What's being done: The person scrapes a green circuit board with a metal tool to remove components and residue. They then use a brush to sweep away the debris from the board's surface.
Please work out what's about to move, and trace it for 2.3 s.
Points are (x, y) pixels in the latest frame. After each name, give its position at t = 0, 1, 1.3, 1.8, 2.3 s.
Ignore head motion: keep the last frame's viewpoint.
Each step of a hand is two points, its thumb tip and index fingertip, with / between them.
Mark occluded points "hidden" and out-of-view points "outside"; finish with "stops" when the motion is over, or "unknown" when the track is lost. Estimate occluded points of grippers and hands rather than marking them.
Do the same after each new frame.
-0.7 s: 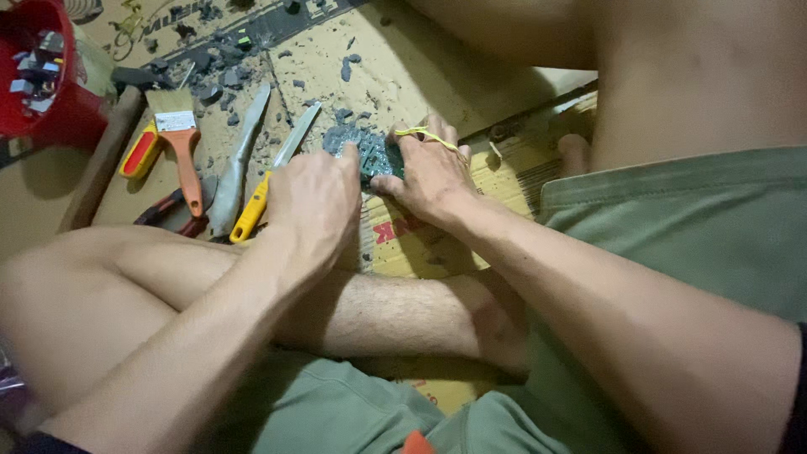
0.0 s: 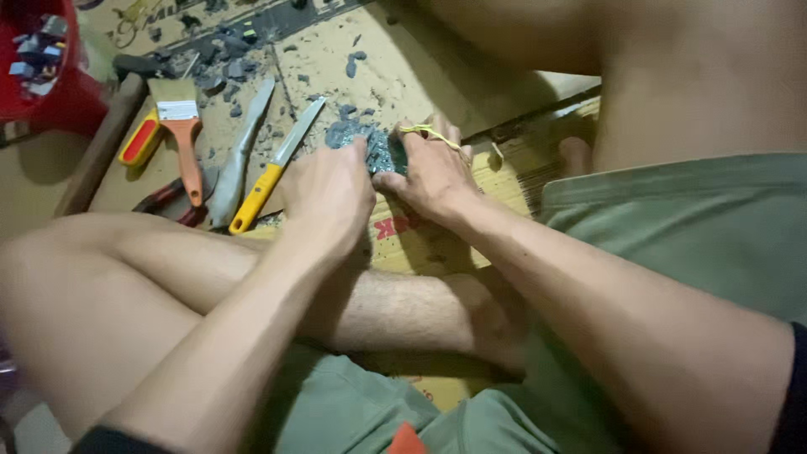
green circuit board: (377, 150) (369, 154) (368, 152) (375, 155) (375, 195)
small metal scraping tool: hidden (381, 165) (322, 168) (334, 178) (333, 174)
left hand: (368, 183)/(359, 162) (369, 201)/(384, 179) (310, 189)/(324, 179) (325, 192)/(336, 173) (329, 195)/(340, 176)
right hand: (379, 177)/(394, 141) (376, 178)/(389, 146) (372, 179)/(394, 139) (387, 179)/(407, 177) (365, 185)/(364, 194)

